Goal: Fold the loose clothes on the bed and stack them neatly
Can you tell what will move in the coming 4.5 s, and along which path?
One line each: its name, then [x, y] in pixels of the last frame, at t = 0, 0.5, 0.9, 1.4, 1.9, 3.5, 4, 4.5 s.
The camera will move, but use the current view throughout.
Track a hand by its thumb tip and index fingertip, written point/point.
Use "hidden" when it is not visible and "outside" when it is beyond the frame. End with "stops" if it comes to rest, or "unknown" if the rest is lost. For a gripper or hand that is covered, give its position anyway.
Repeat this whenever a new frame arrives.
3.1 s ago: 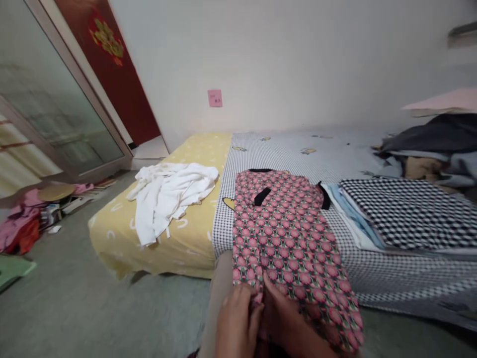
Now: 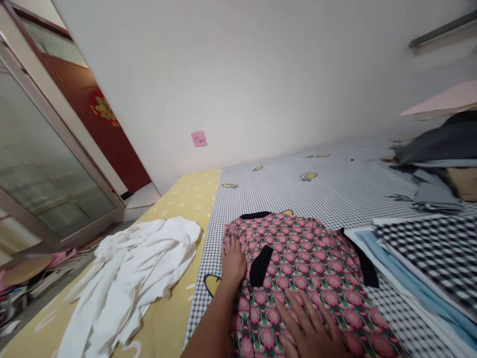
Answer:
pink floral shirt with black trim: [294, 293] [299, 296] [284, 285] [290, 290] [274, 293] outside outside outside
left hand: [243, 250]/[242, 235] [252, 244]/[251, 233] [275, 271]/[272, 252] stops
right hand: [289, 325]/[275, 299] [283, 329]/[272, 294] [324, 290]/[318, 277] unknown

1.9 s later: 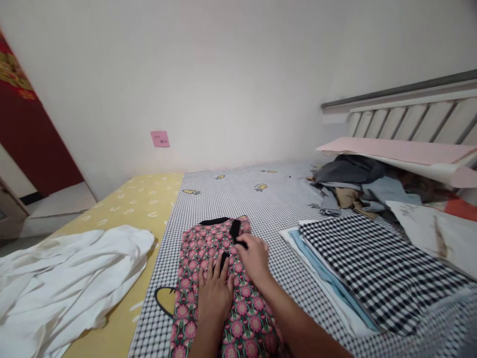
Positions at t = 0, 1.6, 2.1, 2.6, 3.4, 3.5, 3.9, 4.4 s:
pink floral shirt with black trim: [227, 296] outside outside outside outside outside outside outside
right hand: [238, 245]/[235, 242] outside outside outside outside outside outside outside

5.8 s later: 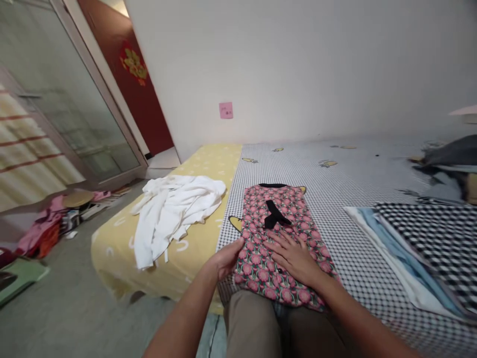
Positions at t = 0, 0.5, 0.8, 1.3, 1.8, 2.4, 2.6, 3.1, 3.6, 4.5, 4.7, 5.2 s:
left hand: [247, 238]/[255, 242] [240, 268]/[235, 249] [244, 245]/[252, 231] [257, 244]/[259, 229] [259, 233]/[263, 227] [272, 236]/[265, 237] [270, 234]/[270, 225] [281, 249]/[287, 238] [283, 251]/[287, 238] [228, 240]/[238, 233] [197, 279]/[212, 265] [223, 268]/[247, 259]
right hand: [270, 255]/[260, 242] [270, 255]/[261, 243] [269, 254]/[261, 243] [303, 233]/[292, 225] [307, 241]/[303, 223] [309, 245]/[301, 229] [314, 246]/[303, 229] [342, 238]/[331, 230] [347, 298]/[333, 290] [320, 261]/[315, 240] [359, 302]/[343, 274] [340, 297]/[315, 272]

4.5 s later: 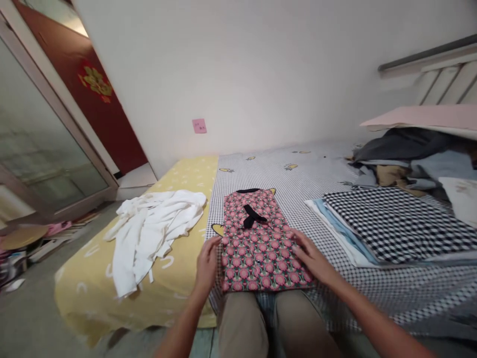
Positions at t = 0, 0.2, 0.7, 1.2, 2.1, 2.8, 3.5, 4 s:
pink floral shirt with black trim: [259, 244] [262, 244] [260, 243] [258, 237] [259, 264] [258, 254] stops
left hand: [215, 248]/[224, 240] [189, 291]/[203, 274] [214, 276]/[235, 262] [226, 266]/[234, 255] [214, 240]/[230, 248] [224, 217]/[230, 224] [235, 218]/[237, 205] [237, 233]/[236, 223]
right hand: [294, 251]/[288, 234] [326, 278]/[310, 257] [313, 279]/[291, 261] [305, 268]/[290, 258] [288, 237]/[278, 238] [273, 212]/[274, 201] [254, 234]/[251, 222] [285, 232]/[283, 223]

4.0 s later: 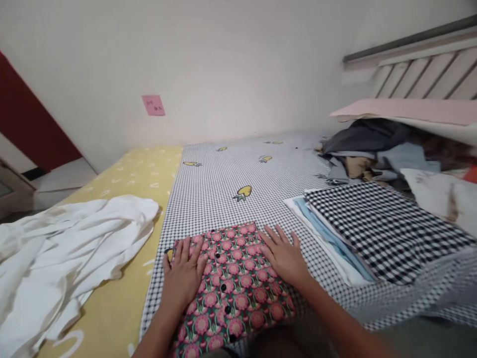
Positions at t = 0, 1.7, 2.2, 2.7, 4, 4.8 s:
pink floral shirt with black trim: [233, 283] [211, 219] [254, 269] [253, 263] [248, 279] [241, 274]
right hand: [263, 246]/[259, 232] [222, 192]/[213, 190] [276, 297]/[261, 279] [309, 275]/[302, 268] [290, 236]/[284, 220] [257, 249]/[254, 233]

